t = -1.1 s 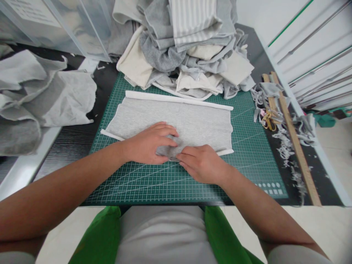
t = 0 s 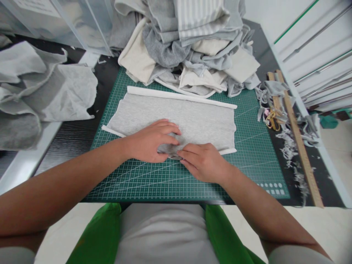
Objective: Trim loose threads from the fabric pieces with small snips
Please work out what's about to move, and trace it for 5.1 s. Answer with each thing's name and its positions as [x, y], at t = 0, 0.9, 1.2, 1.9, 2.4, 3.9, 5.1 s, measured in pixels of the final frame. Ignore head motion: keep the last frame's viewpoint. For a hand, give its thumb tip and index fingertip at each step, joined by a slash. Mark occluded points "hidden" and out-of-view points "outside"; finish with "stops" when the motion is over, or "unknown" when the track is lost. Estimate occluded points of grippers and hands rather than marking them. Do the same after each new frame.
left hand: [168, 154]/[179, 147] [167, 154]/[179, 147] [167, 154]/[180, 146] [165, 152]/[178, 147] [166, 153]/[179, 147] [161, 150]/[176, 143] [163, 149]/[174, 141]

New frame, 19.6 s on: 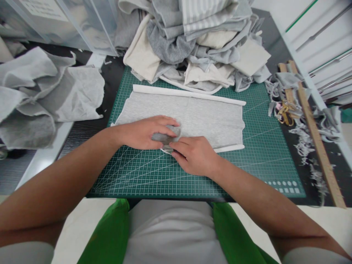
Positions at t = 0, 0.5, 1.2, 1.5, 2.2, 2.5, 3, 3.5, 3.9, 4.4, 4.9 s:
grey fabric piece with curled white edges: [181, 119] [182, 118] [181, 119] [181, 119] [185, 119] [185, 118] [186, 114] [185, 117] [187, 117] [196, 112] [198, 111]
small blue thread snips: [171, 150] [170, 151] [165, 150] [166, 151] [200, 144] [210, 138] [216, 135] [225, 111] [218, 116] [209, 123] [201, 129]
left hand: [162, 143]/[177, 138] [162, 148]/[178, 139] [159, 148]/[179, 138] [159, 146]/[178, 136] [174, 144]/[175, 140] [175, 143]/[177, 140] [172, 134]/[176, 132] [172, 139]/[175, 137] [182, 157]/[185, 141] [181, 151]/[187, 133] [182, 153]/[185, 138]
right hand: [173, 153]/[170, 149] [172, 153]/[170, 150] [170, 154]/[166, 150] [174, 156]/[171, 155] [198, 149]/[191, 149] [205, 145]/[199, 142] [211, 142]/[206, 139] [213, 115]/[215, 112] [202, 123]/[193, 115] [218, 110]/[215, 101] [191, 130]/[194, 119]

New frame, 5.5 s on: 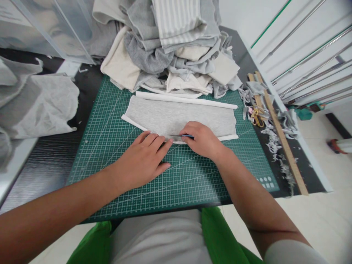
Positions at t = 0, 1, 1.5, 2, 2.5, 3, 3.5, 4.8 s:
small blue thread snips: [183, 136] [181, 138] [180, 139] [180, 139] [180, 139] [181, 141] [179, 141] [178, 143]
right hand: [183, 137]/[178, 138] [176, 140]/[174, 134] [175, 141]/[177, 136] [175, 141]/[177, 135] [175, 142]/[177, 135] [178, 144]/[177, 138] stops

